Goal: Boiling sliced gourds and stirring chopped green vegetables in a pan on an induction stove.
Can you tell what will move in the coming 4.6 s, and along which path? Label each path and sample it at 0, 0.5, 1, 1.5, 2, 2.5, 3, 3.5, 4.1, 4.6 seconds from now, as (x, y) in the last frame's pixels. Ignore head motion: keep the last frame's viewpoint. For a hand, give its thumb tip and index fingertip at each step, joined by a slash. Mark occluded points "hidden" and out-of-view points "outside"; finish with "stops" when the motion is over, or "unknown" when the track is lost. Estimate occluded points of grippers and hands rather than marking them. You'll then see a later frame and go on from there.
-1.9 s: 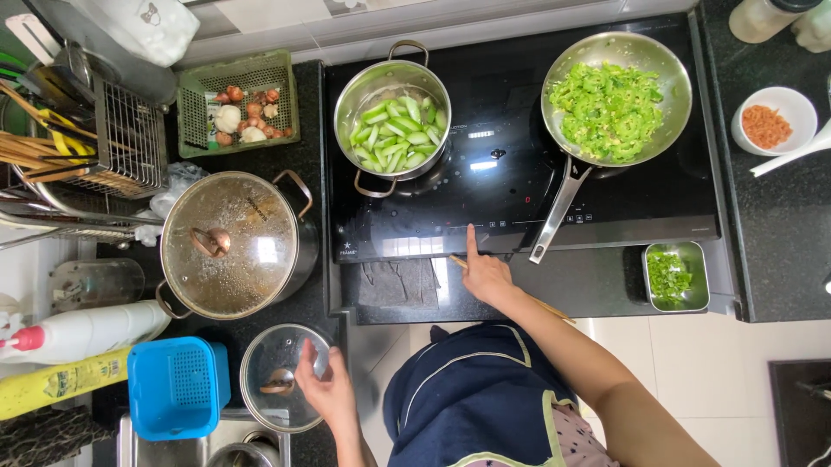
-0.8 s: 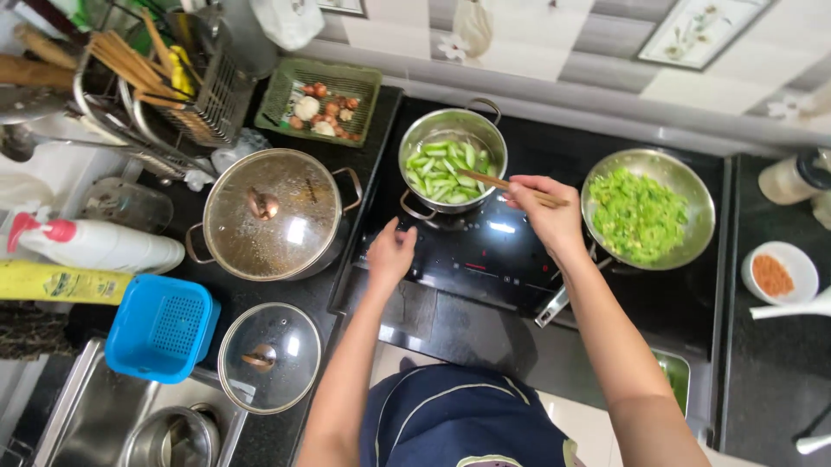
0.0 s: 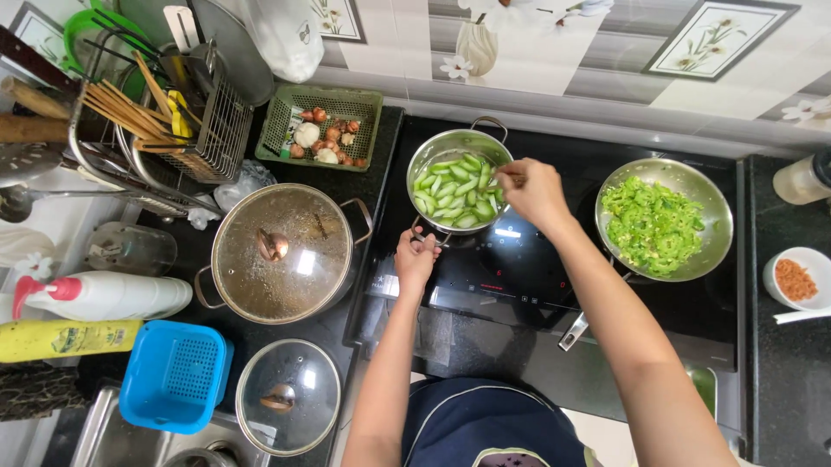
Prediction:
wooden chopsticks: (504, 184) (480, 185) (472, 203) (483, 169) (503, 184) (501, 165) (512, 175) (512, 182) (495, 204) (492, 202)
right hand: (501, 175)/(500, 170) (480, 184)/(477, 181) (471, 194)/(469, 194) (488, 170)/(486, 168) (490, 175)/(487, 171) (504, 166)/(502, 160) (515, 162)/(515, 162) (513, 171)/(512, 169) (496, 196)/(493, 193) (493, 195)/(490, 194)

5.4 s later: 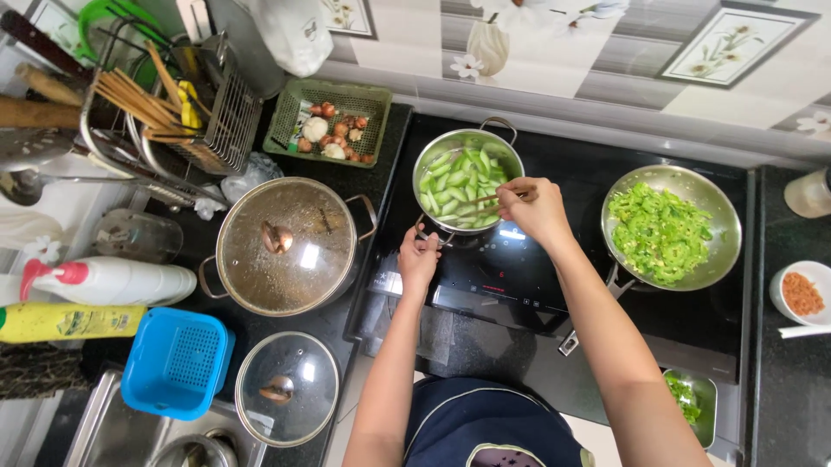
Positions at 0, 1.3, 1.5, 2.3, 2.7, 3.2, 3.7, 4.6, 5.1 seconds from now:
wooden chopsticks: (495, 200) (493, 205) (485, 208) (492, 204) (486, 206) (482, 202) (487, 200) (515, 186) (523, 191)
right hand: (499, 190)/(497, 191) (491, 199)/(490, 197) (483, 205)/(481, 202) (490, 198)/(488, 197) (487, 202)/(485, 198) (482, 198)/(479, 196) (482, 198)/(479, 193) (512, 178)/(511, 175) (521, 182)/(520, 182)

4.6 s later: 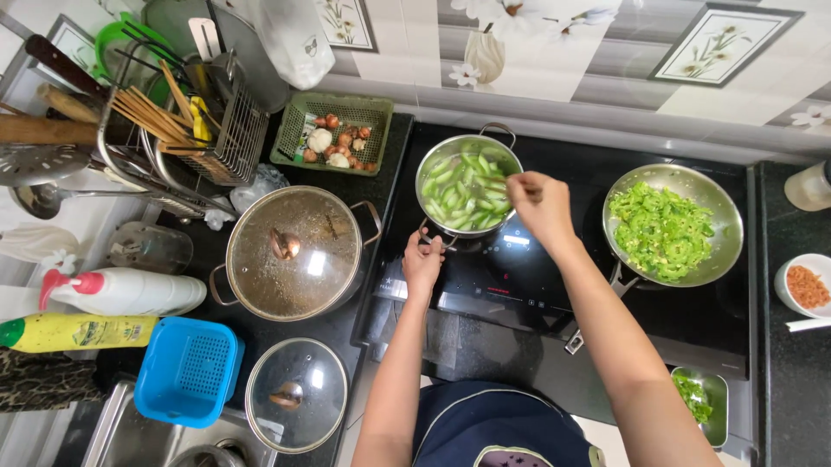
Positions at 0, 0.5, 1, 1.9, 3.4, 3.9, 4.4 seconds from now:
wooden chopsticks: (513, 191) (521, 195) (507, 201) (481, 215) (506, 215) (554, 231) (617, 252)
small glass pot lid with copper knob: (296, 396) (296, 396) (296, 396) (293, 384) (289, 408) (379, 286) (459, 185)
left hand: (440, 239)/(427, 230) (441, 239)/(428, 229) (441, 239)/(426, 230) (305, 388)/(297, 385) (271, 419)/(273, 423) (369, 285)/(369, 286) (458, 173)/(453, 179)
right hand: (510, 183)/(508, 180) (519, 187)/(517, 187) (509, 195)/(507, 195) (481, 206)/(480, 205) (513, 209)/(507, 208) (568, 224)/(560, 223) (646, 258)/(632, 250)

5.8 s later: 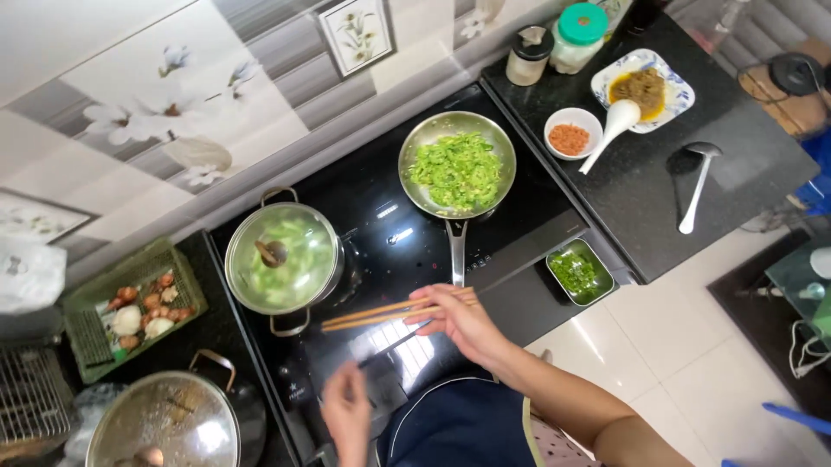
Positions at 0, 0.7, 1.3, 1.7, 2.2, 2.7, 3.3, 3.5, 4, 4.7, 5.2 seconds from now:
wooden chopsticks: (399, 310) (552, 234) (580, 162) (583, 135) (594, 138) stops
left hand: (355, 375)/(348, 366) (387, 397)/(376, 383) (390, 409)/(370, 383) (444, 411)/(420, 396) (471, 390)/(454, 375) (482, 372)/(467, 354) (480, 375)/(465, 356) (479, 379)/(463, 363) (473, 391)/(455, 379) (473, 386)/(456, 373) (476, 384)/(459, 368)
right hand: (432, 290)/(414, 295) (564, 249)/(554, 236) (574, 209)/(570, 178) (582, 184)/(576, 152) (592, 265)/(589, 243) (568, 303)/(580, 249) (538, 280)/(536, 265) (470, 296)/(479, 263) (495, 295)/(490, 252) (504, 295)/(503, 252) (513, 297)/(504, 258)

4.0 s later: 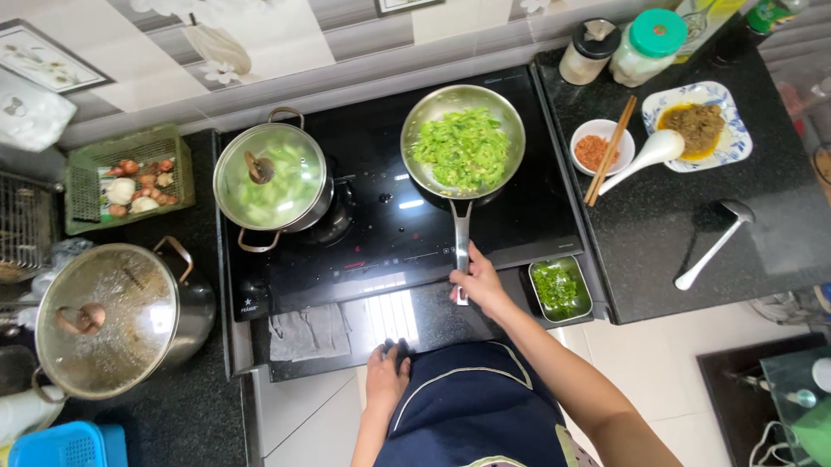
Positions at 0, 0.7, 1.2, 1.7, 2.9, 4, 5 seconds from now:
left hand: (407, 362)/(395, 345) (407, 358)/(396, 340) (411, 356)/(400, 337) (416, 359)/(405, 340) (324, 340)/(299, 331) (309, 334)/(309, 331) (355, 368)/(354, 352)
right hand: (453, 277)/(464, 236) (460, 280)/(475, 239) (468, 285)/(475, 245) (501, 285)/(497, 272) (393, 362)/(386, 355) (330, 343)/(325, 332) (401, 351)/(397, 342)

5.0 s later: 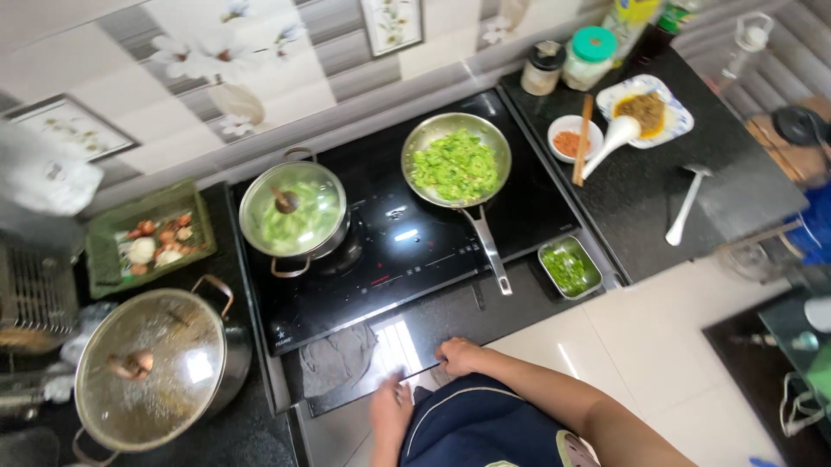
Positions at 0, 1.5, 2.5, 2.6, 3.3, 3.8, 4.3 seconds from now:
left hand: (405, 386)/(400, 372) (414, 438)/(407, 434) (415, 453)/(411, 453) (415, 453)/(410, 454) (414, 456)/(411, 455) (413, 447)/(407, 445) (412, 445)/(408, 444)
right hand: (444, 364)/(437, 357) (496, 280)/(503, 244) (556, 252)/(549, 218) (541, 254)/(538, 220) (476, 362)/(458, 335) stops

